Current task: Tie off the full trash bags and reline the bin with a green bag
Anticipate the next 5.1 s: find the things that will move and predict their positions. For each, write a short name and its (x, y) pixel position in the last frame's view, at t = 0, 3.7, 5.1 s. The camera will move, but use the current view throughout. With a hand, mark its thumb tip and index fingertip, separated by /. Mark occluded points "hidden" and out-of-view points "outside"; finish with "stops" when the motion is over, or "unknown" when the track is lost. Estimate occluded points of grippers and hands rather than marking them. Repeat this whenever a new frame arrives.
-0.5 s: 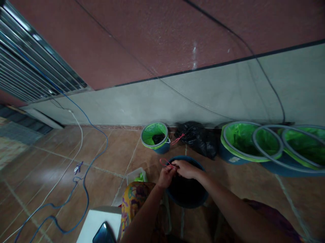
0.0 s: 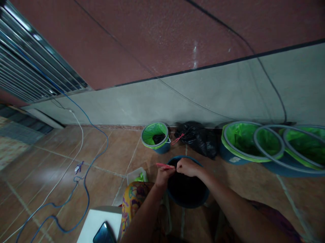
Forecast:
black trash bag with red drawstring: (186, 185) (183, 136) (181, 136)
right hand: (179, 170)/(179, 174) (181, 125)/(181, 126) (184, 162)/(187, 161)

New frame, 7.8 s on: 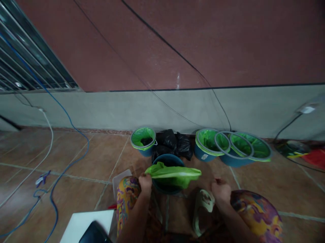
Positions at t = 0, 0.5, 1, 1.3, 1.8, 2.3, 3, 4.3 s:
green plastic bag: (173, 175) (170, 172) (167, 179) (167, 178) (165, 181) (168, 184) (168, 180) (168, 177)
left hand: (149, 174)/(152, 175) (155, 181)/(158, 177) (144, 173)/(146, 168) (148, 169)/(151, 168) (144, 170)/(148, 167) (151, 170)/(159, 168) (143, 168)/(146, 165) (141, 170)/(143, 165)
right hand: (212, 180)/(212, 179) (183, 163)/(180, 160) (183, 189)/(181, 185) (178, 165)/(176, 161) (185, 164)/(183, 165) (164, 172)/(160, 171) (180, 172)/(180, 161) unknown

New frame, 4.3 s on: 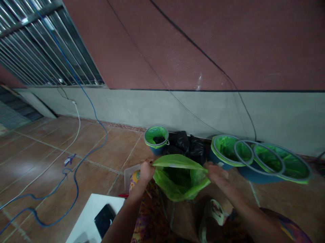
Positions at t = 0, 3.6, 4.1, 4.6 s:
left hand: (153, 166)/(155, 162) (164, 165)/(163, 164) (162, 164)/(164, 166) (168, 163)/(166, 161)

